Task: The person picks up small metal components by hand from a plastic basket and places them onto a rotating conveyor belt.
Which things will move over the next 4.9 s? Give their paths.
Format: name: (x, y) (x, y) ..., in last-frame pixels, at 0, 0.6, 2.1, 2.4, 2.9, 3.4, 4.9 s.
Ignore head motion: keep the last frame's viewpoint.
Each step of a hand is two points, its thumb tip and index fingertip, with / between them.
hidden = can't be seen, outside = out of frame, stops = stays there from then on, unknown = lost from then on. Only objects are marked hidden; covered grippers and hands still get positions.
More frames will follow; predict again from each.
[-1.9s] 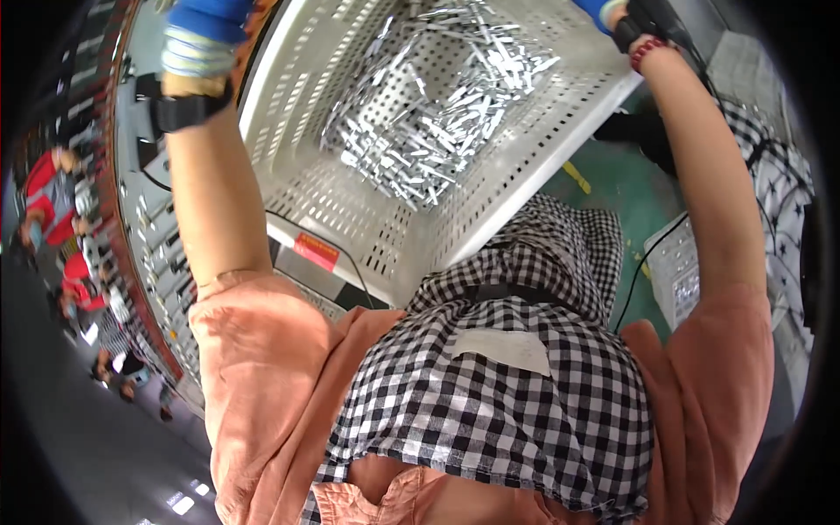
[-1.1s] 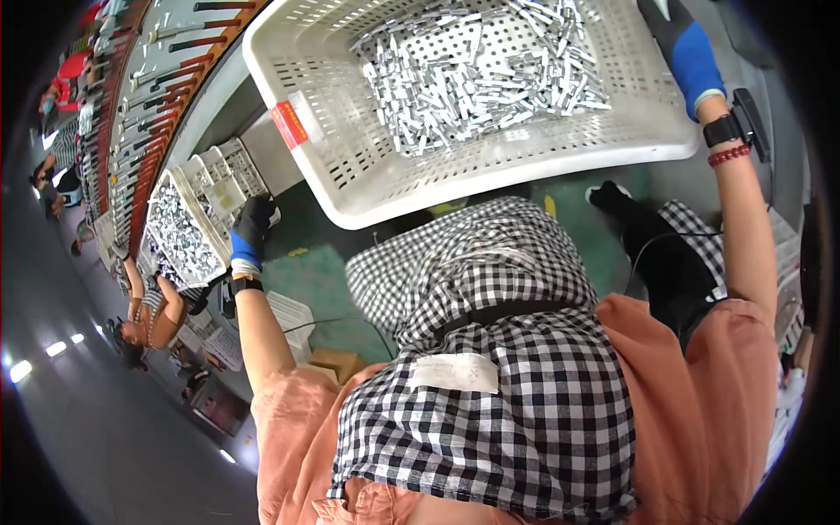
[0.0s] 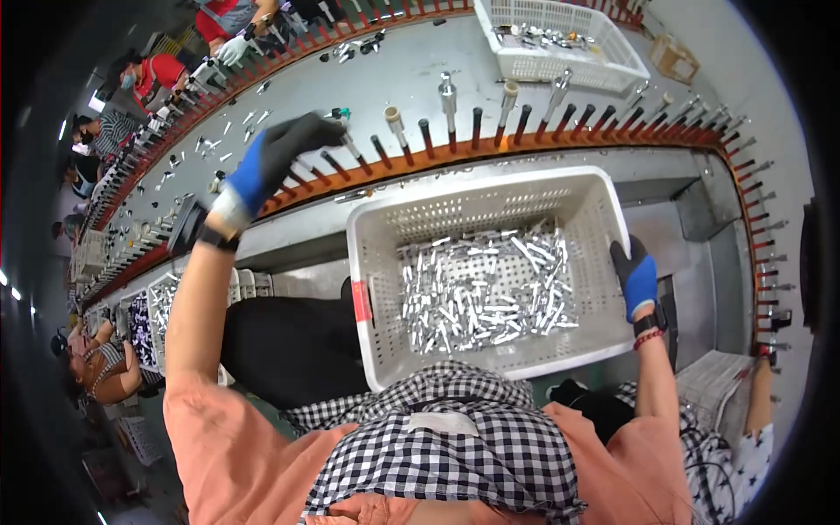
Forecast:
white perforated plastic basket with red tag: (488, 278) (504, 278) (508, 272) (512, 275) (451, 288) (419, 273) (483, 273)
left hand: (314, 124)/(338, 131) (506, 131)/(508, 123) (541, 85)/(543, 75) (560, 190)/(554, 185) (414, 180)/(397, 178) (270, 269)/(267, 288) (378, 209)/(369, 210)
right hand: (616, 245)/(620, 238) (621, 250)/(625, 245) (616, 250)/(621, 246) (616, 248)/(619, 243) (597, 102)/(599, 91) (481, 44)/(476, 49) (529, 57)/(518, 54)

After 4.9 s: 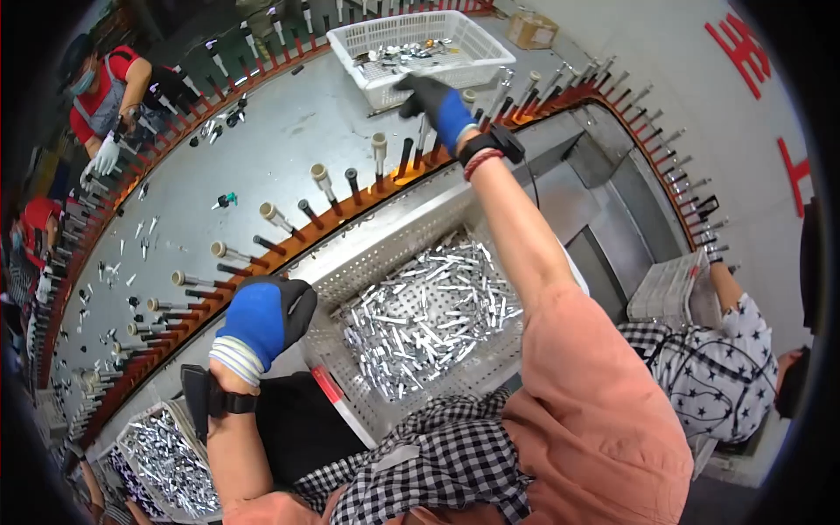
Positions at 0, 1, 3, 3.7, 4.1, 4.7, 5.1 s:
white perforated plastic basket with red tag: (433, 315) (439, 300) (424, 296) (437, 292) (434, 297) (423, 305) (418, 316)
left hand: (311, 297)/(301, 300) (317, 296)/(307, 295) (285, 305)/(282, 290) (305, 300)/(300, 295) (310, 311)/(304, 303) (315, 311)/(301, 319) (331, 306)/(315, 313)
right hand: (407, 86)/(394, 86) (512, 51)/(503, 56) (468, 177)/(452, 167) (409, 90)/(401, 104) (514, 65)/(503, 54) (514, 116)/(504, 101) (492, 58)/(481, 67)

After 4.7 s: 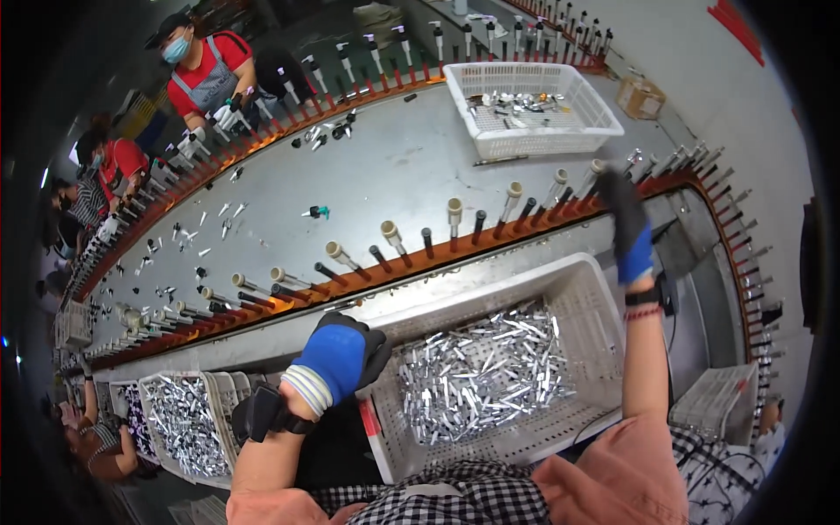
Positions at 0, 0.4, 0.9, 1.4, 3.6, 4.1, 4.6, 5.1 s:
white perforated plastic basket with red tag: (488, 370) (481, 379) (475, 381) (486, 374) (493, 376) (488, 380) (491, 369) (500, 365)
left hand: (387, 348)/(371, 351) (402, 347)/(386, 348) (394, 352)/(376, 353) (407, 337)/(391, 336) (554, 115)/(564, 120) (556, 157)/(559, 170) (545, 285)/(547, 283) (552, 164)/(544, 180)
right hand: (614, 204)/(607, 186) (601, 137)/(590, 143) (590, 254)/(578, 238) (591, 299)/(594, 293) (590, 290)/(596, 288) (591, 298)/(598, 293) (593, 301)/(600, 298) (588, 297)/(594, 292)

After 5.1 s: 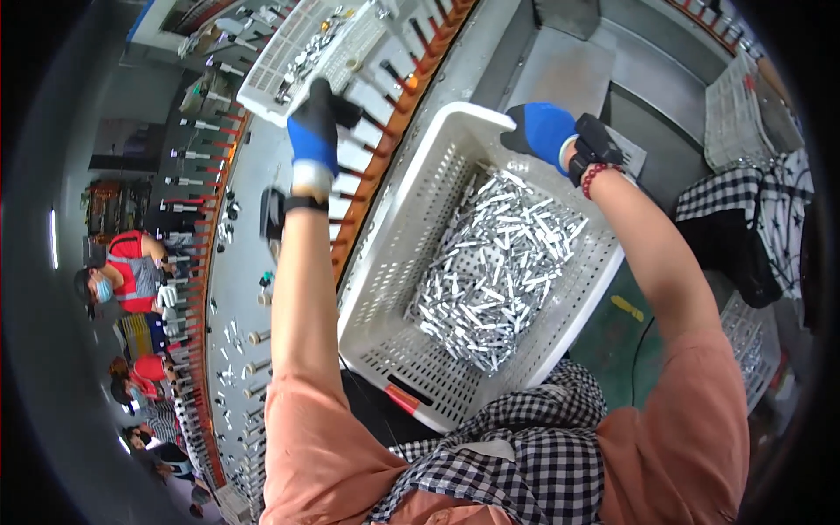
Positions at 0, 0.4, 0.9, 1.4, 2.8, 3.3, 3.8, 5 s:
white perforated plastic basket with red tag: (479, 266) (478, 268) (488, 267) (469, 277) (455, 320) (435, 346) (438, 334) (462, 285)
left hand: (323, 87)/(340, 101) (340, 113)/(363, 97) (360, 84)/(372, 90) (367, 272)/(367, 273) (357, 297)/(354, 300) (354, 317)/(350, 316) (357, 310)/(354, 311) (387, 283)/(371, 273)
right hand: (504, 136)/(509, 124) (511, 138)/(515, 124) (504, 145)/(511, 140) (494, 140)/(502, 128) (254, 192)/(274, 202) (286, 123)/(286, 131) (328, 38)/(321, 48) (396, 88)/(395, 98)

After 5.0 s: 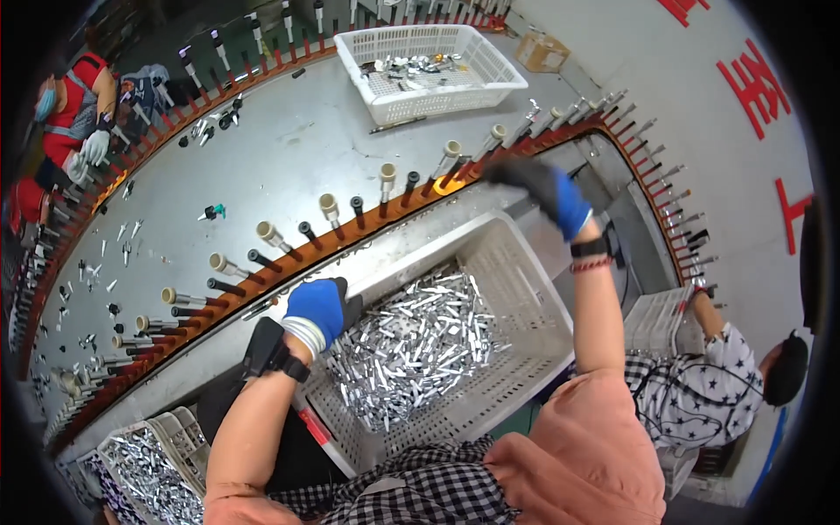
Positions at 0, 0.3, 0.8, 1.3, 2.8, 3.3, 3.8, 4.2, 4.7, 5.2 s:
white perforated plastic basket with red tag: (427, 341) (435, 341) (445, 348) (394, 370) (420, 367) (416, 339) (423, 341) (423, 342) (400, 352) (420, 360)
left hand: (359, 302)/(344, 284) (379, 292)/(363, 281) (393, 294)/(378, 276) (344, 296)/(324, 291) (373, 286)/(349, 267) (341, 198)/(353, 190) (389, 153)/(386, 168) (313, 174)/(310, 200) (339, 94)/(355, 108) (375, 86)/(390, 86)
right hand: (518, 176)/(498, 176) (520, 97)/(506, 103) (596, 114)/(595, 104) (511, 185)/(492, 184) (528, 251)/(524, 241) (521, 262)/(524, 258) (518, 265)/(522, 261) (508, 261)/(512, 257) (500, 250)/(505, 247) (513, 264)/(516, 257)

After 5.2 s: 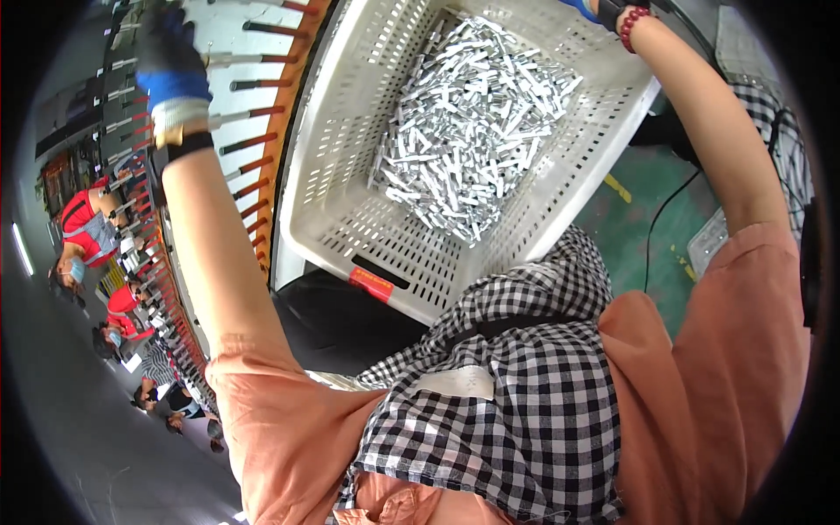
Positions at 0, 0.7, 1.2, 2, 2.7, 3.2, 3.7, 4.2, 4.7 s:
white perforated plastic basket with red tag: (459, 144) (458, 119) (462, 113) (470, 110) (457, 111) (460, 111) (479, 121) (448, 115) (435, 140)
small silver pump component: hidden hidden hidden hidden outside (355, 66) hidden hidden hidden
left hand: (140, 19)/outside (157, 4)/outside (385, 4)/(384, 11) outside outside outside outside (369, 44)/(366, 41) (333, 134)/(316, 114)

